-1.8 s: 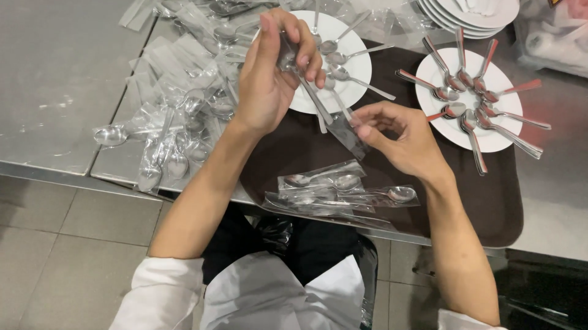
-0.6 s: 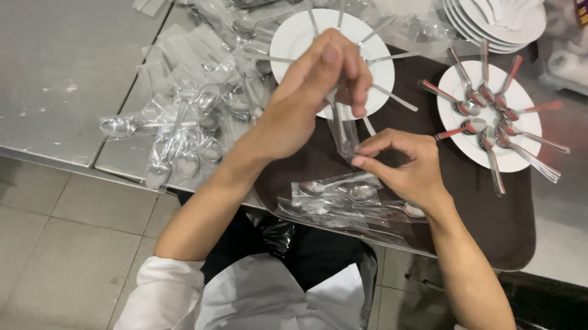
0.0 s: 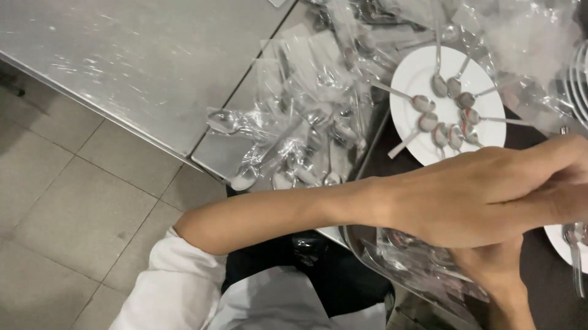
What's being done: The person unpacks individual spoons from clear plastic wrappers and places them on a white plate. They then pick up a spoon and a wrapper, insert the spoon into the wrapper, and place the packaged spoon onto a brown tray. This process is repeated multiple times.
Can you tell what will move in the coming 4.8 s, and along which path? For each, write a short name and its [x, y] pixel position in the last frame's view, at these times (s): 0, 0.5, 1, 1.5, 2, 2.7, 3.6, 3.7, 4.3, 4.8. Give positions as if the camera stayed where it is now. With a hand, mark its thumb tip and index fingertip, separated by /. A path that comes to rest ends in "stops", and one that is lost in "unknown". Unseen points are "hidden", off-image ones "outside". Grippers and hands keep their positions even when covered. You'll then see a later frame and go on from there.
long metal spoon: [444, 185] [405, 164] [377, 149] outside outside outside [418, 13] [429, 11] [419, 11] [419, 11]
small metal spoon: hidden hidden hidden hidden hidden hidden [417, 60] [415, 61] [418, 64] [432, 63]
left hand: [583, 200]/[582, 193] [461, 82]/[503, 75] outside outside outside [384, 6]/[378, 15] [419, 35]/[411, 1] [413, 38]/[408, 13] [416, 46]/[405, 24] [407, 84]/[404, 74]
right hand: [428, 222]/[445, 230] [401, 206]/[433, 188] [402, 177]/[399, 171] outside outside outside [420, 19]/[417, 5] [432, 31]/[433, 16] [443, 61]/[443, 45] [496, 79]/[485, 80]

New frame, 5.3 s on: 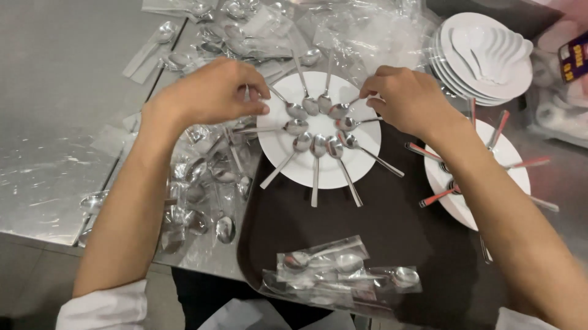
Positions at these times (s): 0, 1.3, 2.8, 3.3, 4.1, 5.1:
small metal spoon: [319, 254] [319, 254] [319, 254] [340, 264] [353, 203] [349, 191]
clear plastic wrapper: [322, 253] [322, 253] [322, 253] [337, 265] [346, 207] [344, 191]
left hand: [267, 111]/[266, 105] [313, 192]/[307, 194] unknown
right hand: [375, 102]/[367, 99] [343, 189]/[353, 147] [382, 268]/[359, 242] [377, 250]/[375, 242] [377, 200]/[391, 212] [352, 200]/[360, 207]

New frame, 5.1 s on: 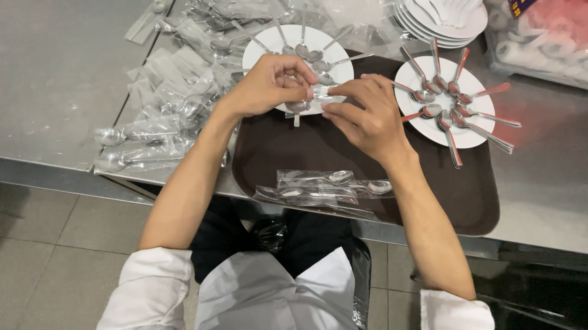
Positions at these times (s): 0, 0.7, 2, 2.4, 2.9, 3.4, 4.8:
small metal spoon: [318, 97] [318, 103] [300, 76] [308, 94] [303, 86] [296, 91] [327, 131]
clear plastic wrapper: [314, 99] [315, 104] [307, 87] [321, 126] [323, 126] [317, 130] hidden
left hand: [313, 95]/[314, 86] [313, 98]/[313, 89] [288, 39]/[283, 24] [315, 72]/[307, 52] [292, 46]/[313, 42] [258, 28]/[295, 48] unknown
right hand: [323, 107]/[328, 109] [321, 109]/[326, 111] [423, 64]/[407, 58] [320, 128]/[323, 122] [320, 123]/[323, 101] [312, 136]/[312, 102] [325, 150]/[321, 128]

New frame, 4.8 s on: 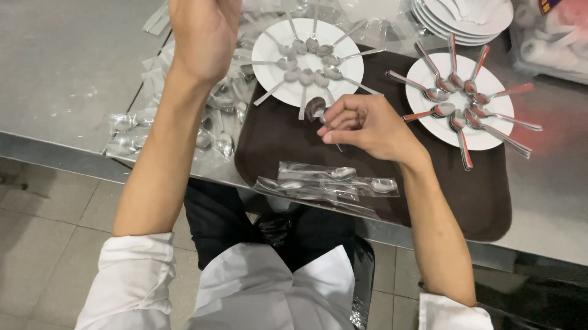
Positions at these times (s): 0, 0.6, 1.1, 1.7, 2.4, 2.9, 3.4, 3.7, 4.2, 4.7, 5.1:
small metal spoon: [326, 125] [362, 130] [361, 109] [338, 93] [327, 90] stops
small metal spoon: [324, 173] [324, 173] [324, 173] [324, 173] [324, 173] [324, 173] [324, 173] [324, 173] [316, 169] [318, 130] [323, 116]
clear plastic wrapper: [318, 172] [318, 172] [318, 172] [318, 172] [318, 172] [318, 172] [318, 172] [318, 172] [309, 170] [308, 138] [314, 122]
right hand: [323, 143]/[321, 121] [359, 148]/[362, 140] [360, 126]/[360, 115] [337, 97]/[340, 95] [333, 94]/[331, 94] [331, 100]/[330, 92] [335, 103]/[333, 96] [329, 97]/[332, 93] [332, 176]/[328, 170] [332, 131]/[329, 127] [324, 121]/[329, 107]

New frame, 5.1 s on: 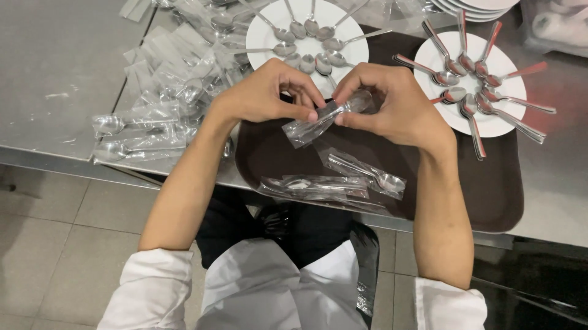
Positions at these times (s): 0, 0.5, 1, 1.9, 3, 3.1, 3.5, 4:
small metal spoon: [333, 114] [342, 103] [357, 92] [287, 103] [389, 72] [380, 77] [374, 86] [374, 87]
clear plastic wrapper: [322, 120] [328, 115] [344, 107] [284, 125] [350, 111] [347, 106] [351, 108] [354, 104]
left hand: [319, 121]/[325, 108] [313, 112]/[329, 103] [308, 152]/[317, 149] [275, 98]/[269, 92] [199, 25]/[235, 59] [218, 26]/[258, 56] [317, 149]/[332, 127] [312, 153]/[326, 132]
right hand: [334, 119]/[339, 104] [344, 87]/[352, 71] [376, 67]/[392, 55] [326, 173]/[306, 142] [417, 36]/[429, 42] [402, 46]/[413, 53] [397, 53]/[415, 69] [401, 56]/[418, 62]

